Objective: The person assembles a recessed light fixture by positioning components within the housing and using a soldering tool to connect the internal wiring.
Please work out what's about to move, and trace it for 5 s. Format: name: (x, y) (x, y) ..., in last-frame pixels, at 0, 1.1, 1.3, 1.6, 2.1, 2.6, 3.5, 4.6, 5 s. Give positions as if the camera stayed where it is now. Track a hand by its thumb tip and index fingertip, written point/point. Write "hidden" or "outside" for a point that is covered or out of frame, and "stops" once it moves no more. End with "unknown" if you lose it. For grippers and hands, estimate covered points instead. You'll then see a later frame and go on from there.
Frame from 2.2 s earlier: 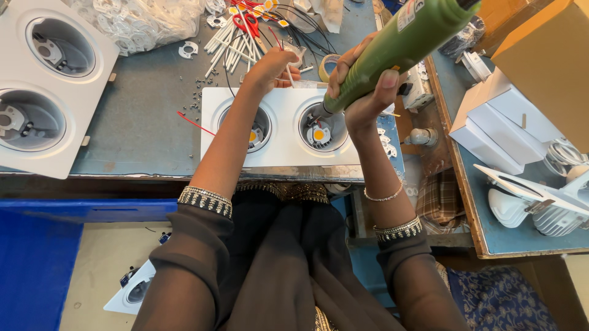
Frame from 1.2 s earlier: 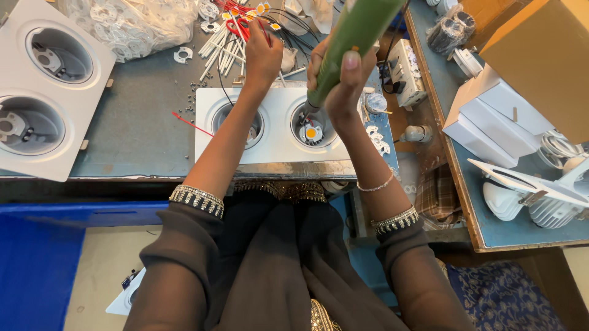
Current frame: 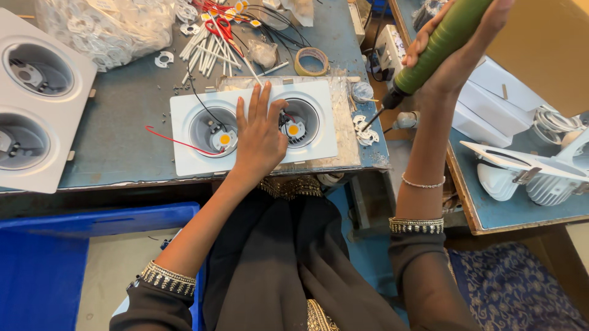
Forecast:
green electric screwdriver: (437, 48) (385, 51) stops
white twin recessed light fixture with LEDs and wires: (255, 128) (254, 132) (253, 133) (252, 135) (253, 138) (247, 138) (252, 131) (254, 127) (254, 127)
left hand: (277, 133)/(283, 104) (281, 131)/(281, 137) (278, 134)/(277, 139) (279, 138)/(274, 140) (278, 138)/(276, 142) (278, 135)/(281, 132) (279, 137)/(278, 136) (303, 89)/(301, 87) (306, 87)/(297, 71)
right hand: (505, 23)/(437, 31) (316, 140)/(315, 138) (317, 142)/(317, 136) (317, 139)/(324, 128) (308, 137)/(330, 124) (292, 140)/(295, 140) (294, 143)/(292, 131) (309, 87)/(316, 88) (347, 107)/(351, 113)

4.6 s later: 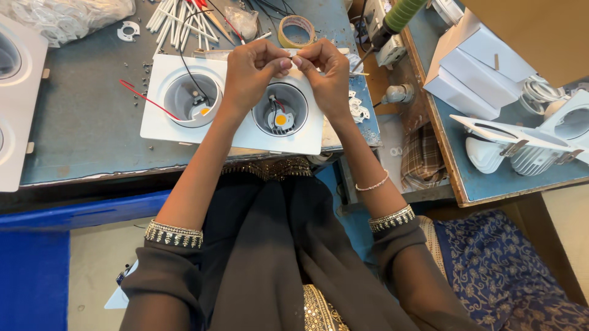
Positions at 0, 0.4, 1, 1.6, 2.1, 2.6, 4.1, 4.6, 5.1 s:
white twin recessed light fixture with LEDs and wires: (236, 104) (236, 104) (235, 110) (247, 85) (244, 87) (259, 89) (248, 99) stops
left hand: (287, 59)/(285, 57) (291, 57)/(280, 38) (280, 69)/(279, 61) (158, 85)/(172, 80) (177, 129)/(148, 110) (296, 148)/(291, 121) (276, 115)/(280, 109) (280, 120)/(278, 114) (286, 123)/(279, 112)
right hand: (295, 57)/(302, 58) (335, 80)/(340, 86) (292, 109)/(294, 96) (311, 97)/(309, 100) (313, 96)/(310, 100) (325, 102)/(320, 99) (297, 97)/(311, 75) (293, 99)/(308, 74) (293, 101)/(308, 73)

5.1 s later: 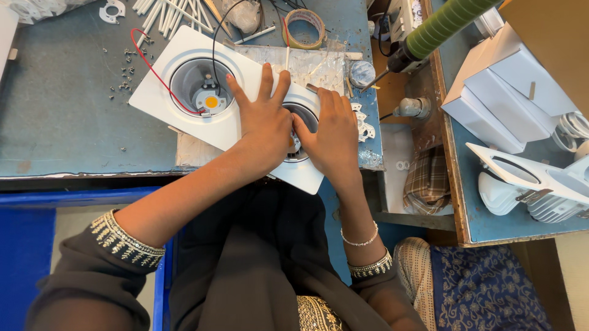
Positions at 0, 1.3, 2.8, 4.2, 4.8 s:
white twin recessed light fixture with LEDs and wires: (237, 108) (245, 109) (251, 111) stops
left hand: (284, 140)/(277, 126) (280, 134)/(278, 134) (281, 135)/(276, 135) (280, 136)/(275, 139) (279, 135)/(275, 141)
right hand: (293, 119)/(315, 88) (299, 150)/(292, 139) (300, 95)/(290, 90) (308, 94)/(301, 87) (314, 86)/(308, 85)

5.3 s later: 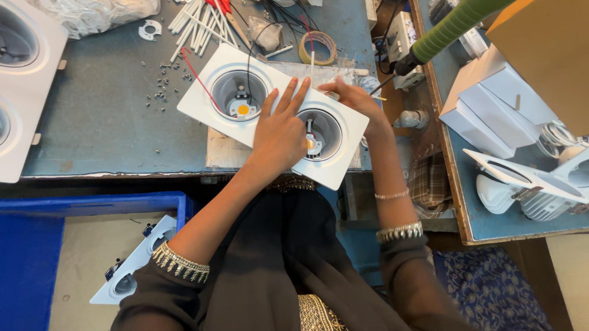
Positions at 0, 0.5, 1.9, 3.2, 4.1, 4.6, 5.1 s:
green electric screwdriver: (445, 29) (445, 29) (445, 29) (445, 29) (445, 29) (445, 29) (458, 37)
left hand: (300, 138)/(295, 142) (305, 136)/(303, 139) (299, 114)/(309, 102) (309, 132)/(306, 126) (301, 122)/(303, 114) stops
right hand: (334, 87)/(322, 90) (319, 142)/(319, 136) (333, 136)/(338, 125) (318, 131)/(322, 128) (329, 133)/(316, 130) (330, 132)/(318, 127) (482, 26)/(483, 13)

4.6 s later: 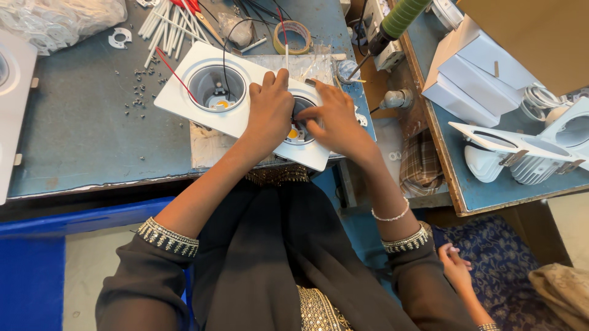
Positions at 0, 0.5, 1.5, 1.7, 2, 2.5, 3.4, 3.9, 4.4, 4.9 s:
green electric screwdriver: (401, 18) (415, 8) (374, 32) (362, 28) (356, 28) (354, 28) (337, 28) (333, 34) (362, 36) (359, 38)
left hand: (284, 118)/(284, 108) (280, 115)/(284, 111) (281, 115)/(284, 112) (284, 117)/(284, 113) (284, 116)/(284, 113) (284, 116)/(285, 113) (284, 116)/(286, 113) (282, 115)/(286, 111) (275, 128)/(276, 130) (279, 131)/(275, 137)
right hand: (312, 121)/(299, 118) outside (434, 34)/(377, 13) (419, 30)/(364, 15) (422, 26)/(361, 11) (419, 28)/(360, 9) (402, 19)/(346, 12) (397, 11)/(339, 11) (431, 22)/(362, 11) (423, 32)/(360, 16)

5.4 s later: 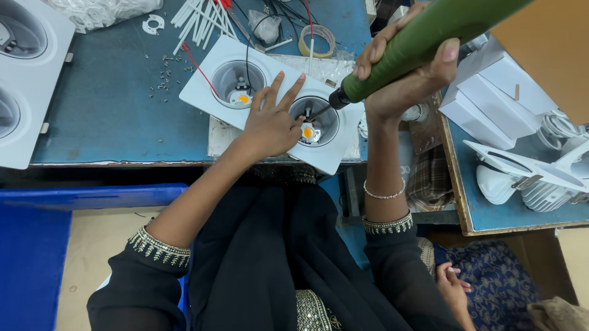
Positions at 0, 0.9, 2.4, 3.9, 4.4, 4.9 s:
green electric screwdriver: (412, 46) (391, 49) (345, 46) (406, 38) (392, 45) (395, 43)
right hand: (458, 54)/(403, 22) (413, 58)/(373, 27) (357, 44)/(325, 31) (448, 30)/(396, 14) (441, 35)/(386, 23) (436, 40)/(386, 24)

